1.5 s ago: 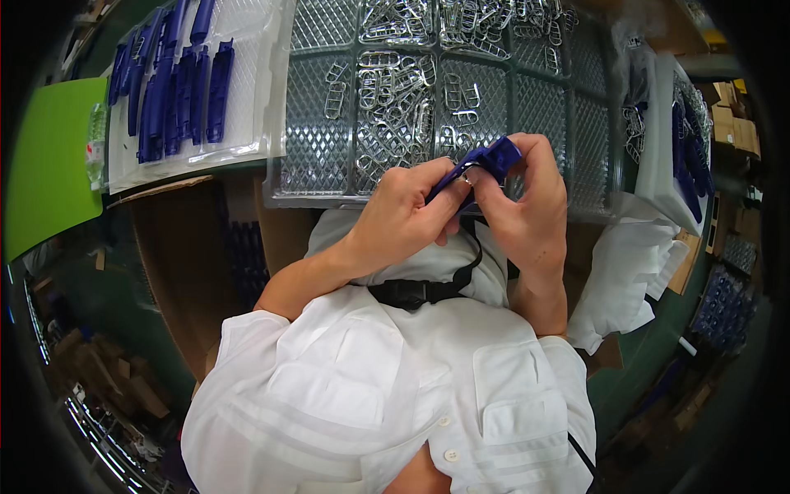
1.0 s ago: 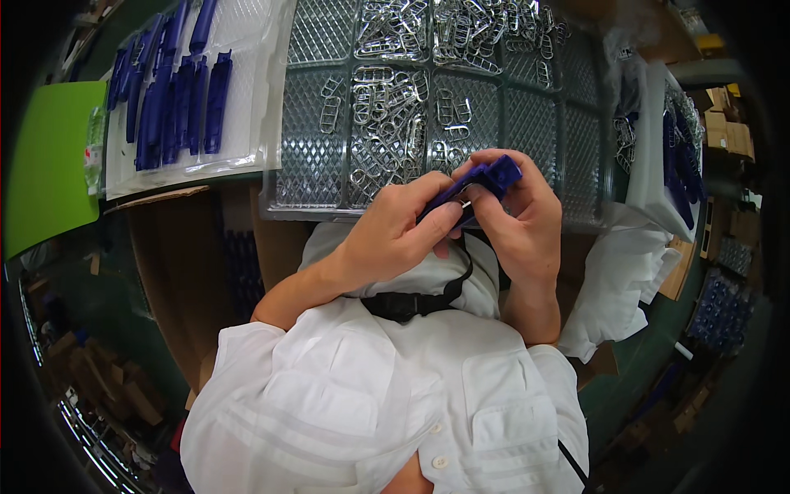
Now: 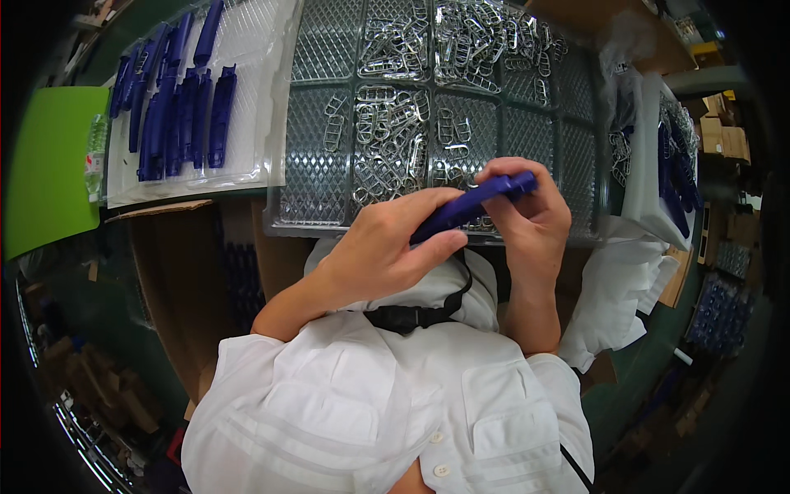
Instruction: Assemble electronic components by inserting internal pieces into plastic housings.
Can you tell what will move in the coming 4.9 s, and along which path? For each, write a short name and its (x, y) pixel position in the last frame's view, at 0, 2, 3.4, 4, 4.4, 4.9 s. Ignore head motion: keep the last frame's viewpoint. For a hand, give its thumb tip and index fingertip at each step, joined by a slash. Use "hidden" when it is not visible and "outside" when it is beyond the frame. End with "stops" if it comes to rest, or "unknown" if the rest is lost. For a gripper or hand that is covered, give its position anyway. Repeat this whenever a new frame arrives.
blue plastic housing: (473, 205) (490, 265) (419, 206) (379, 141) (485, 159) (534, 172)
chrome button frame insert: hidden (494, 278) (420, 223) (456, 189) (475, 171) (515, 190)
left hand: (446, 225)/(455, 197) (466, 291)/(483, 262) (392, 235)/(406, 236) (367, 145)/(376, 140) (459, 169)/(456, 162) (505, 179)/(510, 140)
right hand: (484, 191)/(495, 165) (486, 276)/(511, 225) (402, 229)/(419, 146) (406, 157)/(395, 108) (476, 194)/(479, 142) (528, 194)/(521, 156)

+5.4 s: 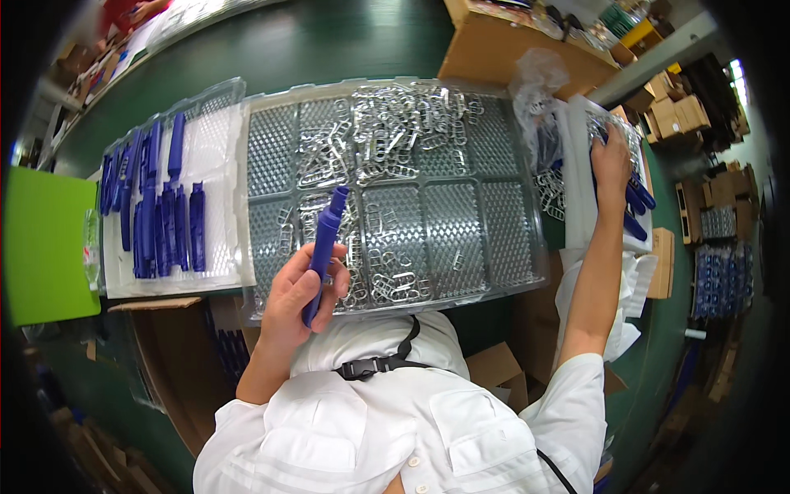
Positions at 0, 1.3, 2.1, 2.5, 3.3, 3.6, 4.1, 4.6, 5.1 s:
blue plastic housing: (325, 251) (344, 230) (365, 252) (390, 274) (393, 273) (399, 272) (402, 270) (403, 272) (387, 283)
chrome button frame insert: hidden (394, 256) (415, 268) (384, 288) (379, 282) (384, 284) (389, 283) (395, 284) (401, 285)
left hand: (307, 266)/(343, 245) (366, 271)/(362, 232) (370, 305)/(366, 251) (358, 303)/(377, 266) (363, 303)/(379, 274) (378, 301)/(384, 282) (383, 286)/(383, 293) (364, 308)/(370, 279) (357, 316)/(351, 272)
right hand: (596, 132)/(603, 120) (411, 265)/(405, 247) (430, 263)/(412, 242) (412, 282)/(408, 269) (402, 264)/(403, 255) (404, 268)/(405, 233) (401, 268)/(403, 251) (411, 261)/(411, 237) (430, 268)/(425, 245)

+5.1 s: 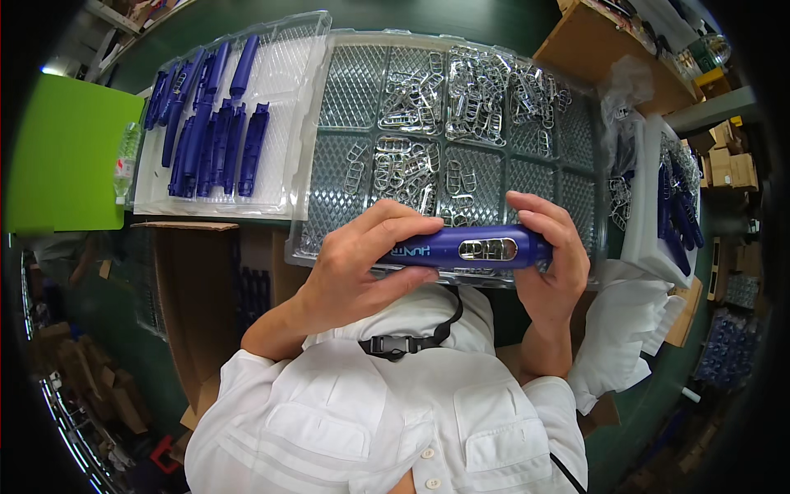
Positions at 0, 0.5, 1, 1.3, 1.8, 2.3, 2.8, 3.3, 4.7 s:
blue plastic housing: (463, 247) outside (282, 8) stops
chrome button frame insert: (488, 249) outside hidden hidden hidden hidden hidden hidden hidden
blue plastic housing: hidden hidden hidden hidden hidden (274, 295) (230, 282) (446, 237) (414, 223)
chrome button frame insert: hidden hidden hidden hidden hidden (497, 158) (489, 214) (540, 259) (401, 222)
left hand: (429, 274)/(440, 222) (368, 8)/outside (164, 108)/(157, 79) (191, 304)/(187, 296) (288, 299)/(283, 296) (287, 304)/(282, 303) (224, 296)/(242, 269) (418, 239)/(456, 232) (386, 245)/(413, 224)
right hand: (513, 240)/(525, 211) (536, 239)/(550, 213) (545, 223)/(550, 196) (503, 142)/(490, 118) (518, 112)/(517, 102) (518, 158)/(510, 153) (500, 221)/(501, 208) (542, 269)/(523, 250) (426, 215)/(420, 202)

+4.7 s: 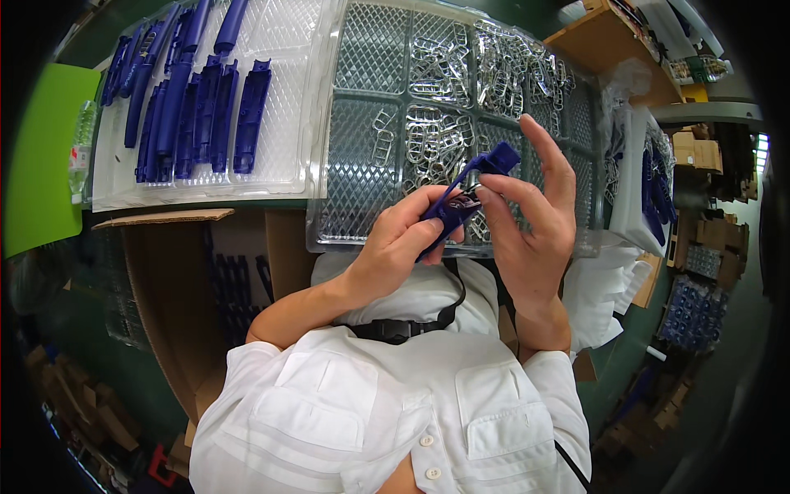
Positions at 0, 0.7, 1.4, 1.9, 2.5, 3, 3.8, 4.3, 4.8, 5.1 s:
blue plastic housing: (463, 198) (470, 205) (470, 194) (475, 194) (472, 183) (467, 222) (400, 98) outside stops
chrome button frame insert: (465, 198) (462, 217) (473, 218) (496, 221) (498, 208) (525, 219) (520, 100) hidden hidden hidden
left hand: (435, 221)/(460, 198) (442, 233)/(459, 213) (465, 221)/(457, 237) (484, 224)/(485, 220) (484, 213)/(484, 210) (485, 251)/(496, 216) (472, 116)/(497, 71) unknown
right hand: (490, 190)/(492, 178) (489, 196)/(512, 165) (487, 207)/(507, 189) (508, 213)/(520, 188) (510, 198)/(518, 179) (539, 226)/(553, 199) (555, 217)/(561, 205) (559, 236)/(564, 228) (569, 176)/(571, 164) (581, 99)/(581, 89)

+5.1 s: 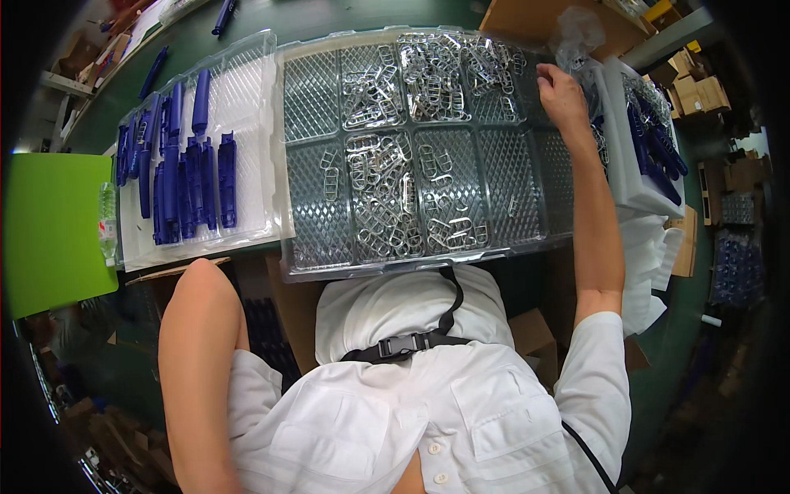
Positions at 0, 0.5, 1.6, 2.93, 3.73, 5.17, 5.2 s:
blue plastic housing: hidden hidden hidden (373, 258) (411, 216) (465, 208) (463, 207)
chrome button frame insert: hidden hidden hidden (471, 238) (508, 221) (463, 208) (461, 208)
left hand: outside outside (252, 311)/(251, 310) (364, 278)/(371, 267) (394, 217)/(423, 199) (436, 227)/(467, 200) (436, 227)/(466, 200)
right hand: (537, 75)/(536, 65) (522, 61)/(520, 42) (480, 82)/(475, 68) (479, 236)/(475, 230) (511, 220)/(511, 201) (483, 189)/(493, 187) (481, 190)/(491, 187)

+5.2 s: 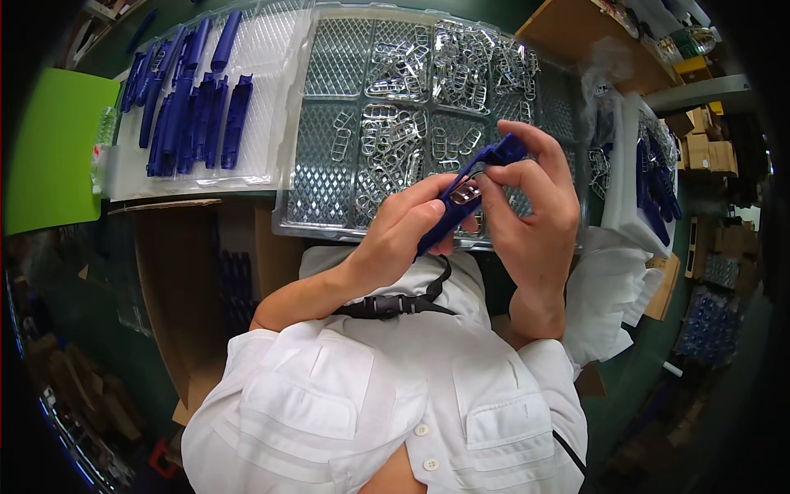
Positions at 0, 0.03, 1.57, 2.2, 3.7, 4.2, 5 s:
blue plastic housing: (467, 191) (465, 191) (474, 215) outside hidden hidden hidden
chrome button frame insert: (465, 191) (464, 191) (490, 213) outside hidden hidden hidden
blue plastic housing: hidden hidden hidden hidden hidden (229, 266) (405, 213)
chrome button frame insert: hidden hidden hidden hidden hidden (457, 194) (401, 214)
left hand: (436, 204)/(469, 186) (436, 204)/(468, 186) (445, 238)/(459, 187) outside (252, 276)/(245, 275) (216, 270)/(230, 252) (384, 239)/(410, 213)
right hand: (488, 177)/(498, 177) (486, 178)/(496, 177) (501, 206)/(527, 188) (521, 188)/(527, 172) (515, 169)/(512, 142) (460, 192)/(462, 174) (418, 205)/(426, 197)

